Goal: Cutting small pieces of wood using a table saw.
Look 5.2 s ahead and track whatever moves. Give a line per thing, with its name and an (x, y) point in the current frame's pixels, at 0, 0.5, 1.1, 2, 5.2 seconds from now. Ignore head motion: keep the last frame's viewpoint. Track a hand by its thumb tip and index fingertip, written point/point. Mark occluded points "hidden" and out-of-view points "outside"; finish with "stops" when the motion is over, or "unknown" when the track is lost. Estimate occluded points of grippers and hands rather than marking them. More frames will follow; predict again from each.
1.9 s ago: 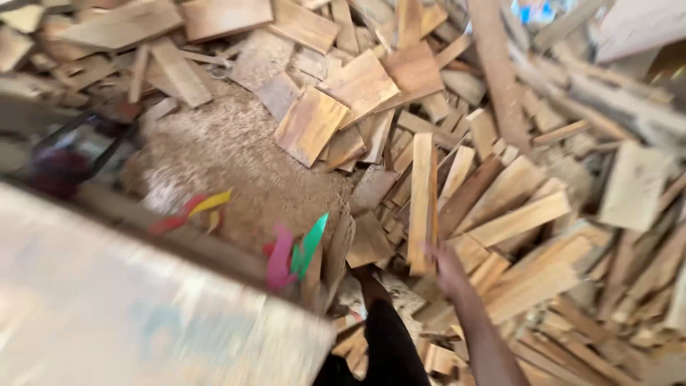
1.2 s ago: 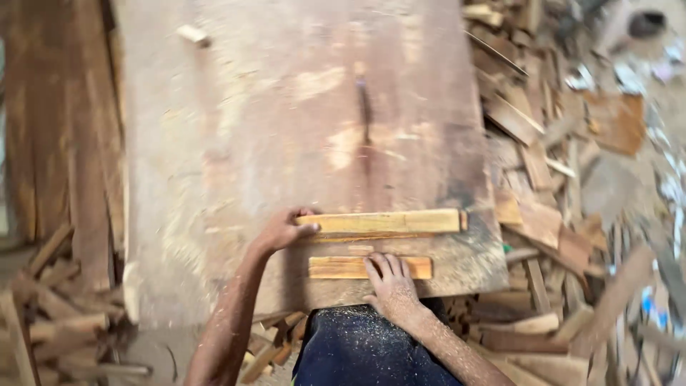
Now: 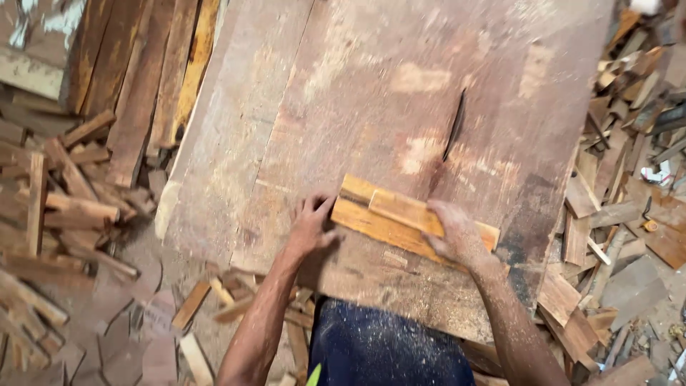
short orange wooden strip: (420, 217) (400, 205) (406, 204) (394, 135) (339, 267)
pair of golden-yellow wooden slats: (413, 225) (415, 225) (414, 228) (393, 169) (338, 282)
left hand: (343, 230)/(334, 193) (346, 228)/(337, 194) (398, 243)/(418, 204) (390, 176)/(405, 137) outside/(471, 364)
right hand: (423, 234)/(429, 206) (394, 218)/(403, 190) (427, 243)/(450, 194) (465, 199)/(472, 157) (461, 363)/(452, 343)

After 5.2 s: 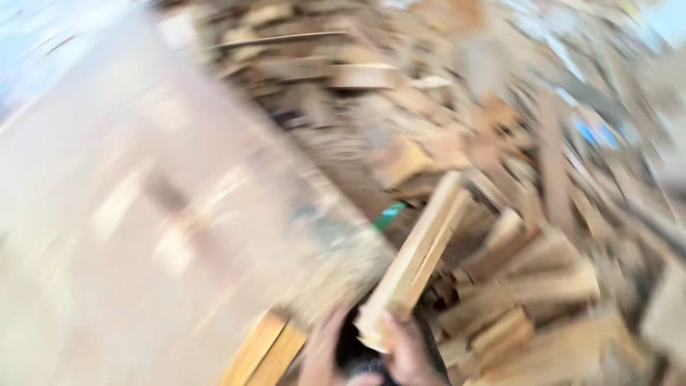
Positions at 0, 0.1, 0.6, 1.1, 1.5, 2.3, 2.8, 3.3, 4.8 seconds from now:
short orange wooden strip: (252, 350) (252, 350) (252, 350) (252, 350) (252, 350) (228, 302) (223, 301) (216, 292) (155, 265)
pair of pale yellow wooden slats: (416, 257) (382, 266) (272, 324) (238, 315) (241, 303) (244, 307) (238, 307) (232, 305) (181, 259)
left hand: outside/(357, 338) (350, 361)/(320, 316) (199, 382)/(214, 384) (204, 369)/(187, 369) (213, 377)/(181, 366) (240, 326)/(213, 304) (248, 320)/(213, 294) (247, 314)/(210, 287) (185, 280)/(144, 252)
right hand: (391, 315)/(379, 303) (354, 315)/(343, 303) (317, 321)/(276, 281) (272, 275)/(257, 253) (286, 373)/(255, 331) (251, 297)/(229, 282) (244, 297)/(221, 283) (239, 297)/(216, 283) (246, 233)/(211, 193)

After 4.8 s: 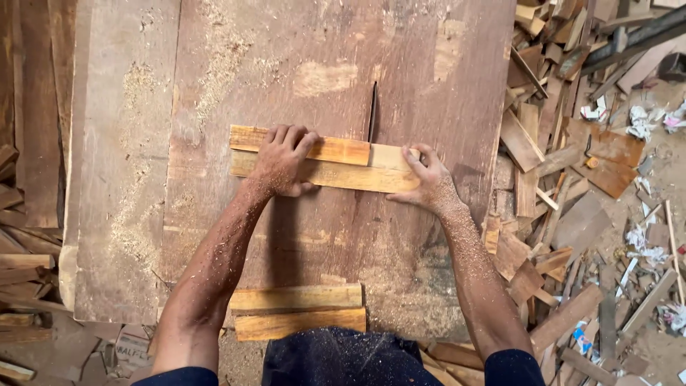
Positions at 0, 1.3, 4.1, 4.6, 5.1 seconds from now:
short orange wooden strip: (300, 145) (317, 303) hidden hidden (340, 352)
pair of pale yellow wooden slats: (327, 167) (329, 306) hidden hidden hidden
pair of pale beige wooden slats: hidden hidden (400, 305) (420, 302) (459, 377)
left hand: (312, 184)/(312, 133) (325, 338)/(325, 300) unknown
right hand: (391, 203)/(404, 146) (352, 349)/(330, 300) (360, 294)/(374, 301) (383, 296)/(386, 311) outside/(421, 383)

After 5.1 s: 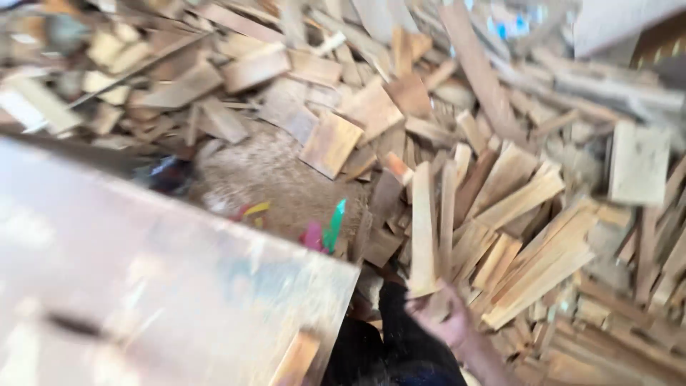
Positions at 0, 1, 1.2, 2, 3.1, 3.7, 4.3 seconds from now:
short orange wooden strip: (295, 361) (295, 361) (295, 361) (292, 369) outside (137, 372) (107, 359)
pair of pale beige wooden slats: (431, 227) (251, 369) (245, 366) (242, 356) (239, 367) (173, 347) (143, 337)
left hand: outside/(305, 369) outside outside outside outside/(209, 374) (185, 374)/(131, 354) (152, 362)/(97, 343)
right hand: (442, 279)/(418, 274) (292, 309)/(253, 293) (269, 314)/(241, 290) (326, 356)/(304, 331) (289, 323)/(228, 299) (230, 303)/(169, 275) (196, 293)/(138, 264)

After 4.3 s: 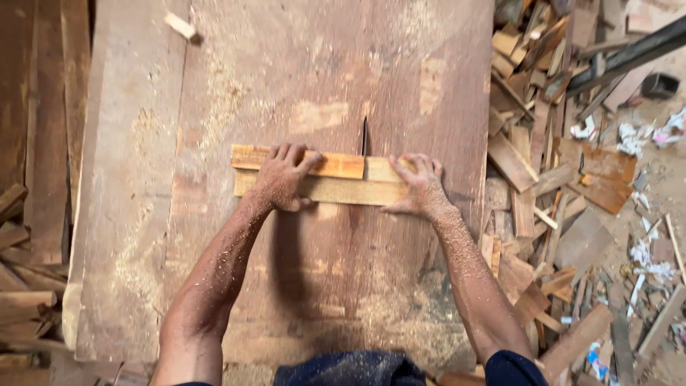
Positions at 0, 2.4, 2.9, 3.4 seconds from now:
short orange wooden strip: (298, 162) hidden (350, 323) (359, 302)
wide reddish-brown wooden board: hidden (442, 333) (394, 339) (393, 326)
right hand: (382, 215)/(392, 158) (365, 358)/(370, 353) (399, 363)/(446, 314) (403, 327)/(408, 290)

